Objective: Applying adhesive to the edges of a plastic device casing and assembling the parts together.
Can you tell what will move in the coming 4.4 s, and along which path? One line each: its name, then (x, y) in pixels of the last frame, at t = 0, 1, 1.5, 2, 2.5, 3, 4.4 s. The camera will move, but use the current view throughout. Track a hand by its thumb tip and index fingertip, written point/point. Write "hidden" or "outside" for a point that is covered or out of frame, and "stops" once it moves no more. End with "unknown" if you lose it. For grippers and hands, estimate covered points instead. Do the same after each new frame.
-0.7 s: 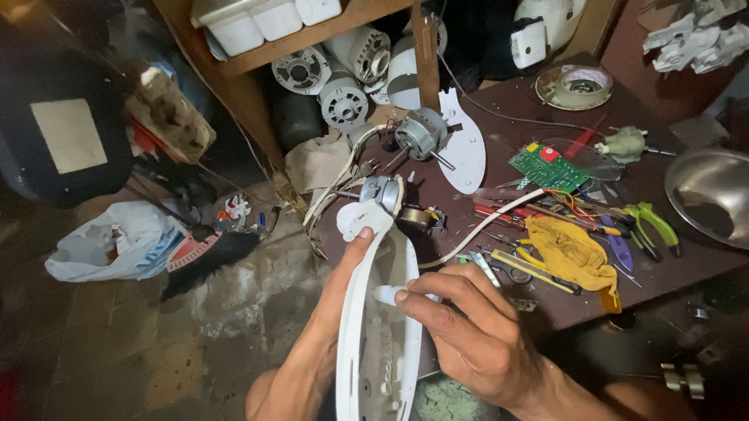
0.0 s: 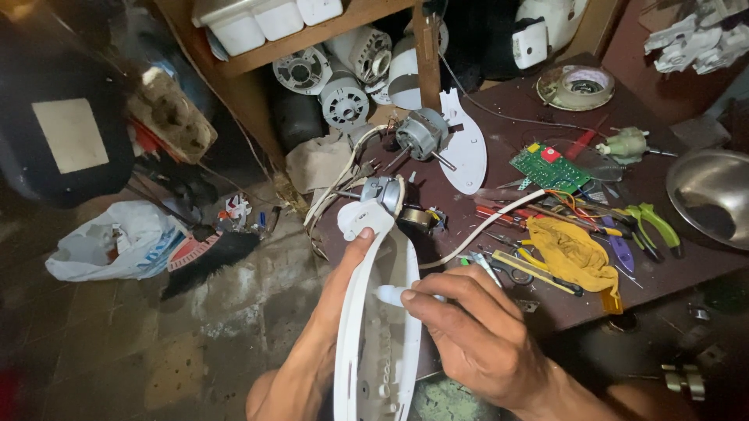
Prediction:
white curved plastic fan casing with blue control panel: (374, 318) (401, 264) (421, 258) (414, 269) (417, 269) (417, 270) (416, 278)
small white glue bottle: (396, 296) (498, 295) (541, 287) (539, 296) (542, 294) (543, 289) (548, 302)
left hand: (368, 230)/(398, 249) (382, 241)/(364, 243) (425, 276)/(400, 232) (431, 288)/(419, 258) (432, 283)/(414, 263) (433, 289)/(413, 253) (437, 301)/(412, 264)
right hand: (422, 308)/(409, 296) (459, 306)/(464, 282) (501, 291)/(497, 271) (495, 303)/(493, 278) (497, 299)/(495, 275) (499, 295)/(495, 274) (505, 309)/(495, 288)

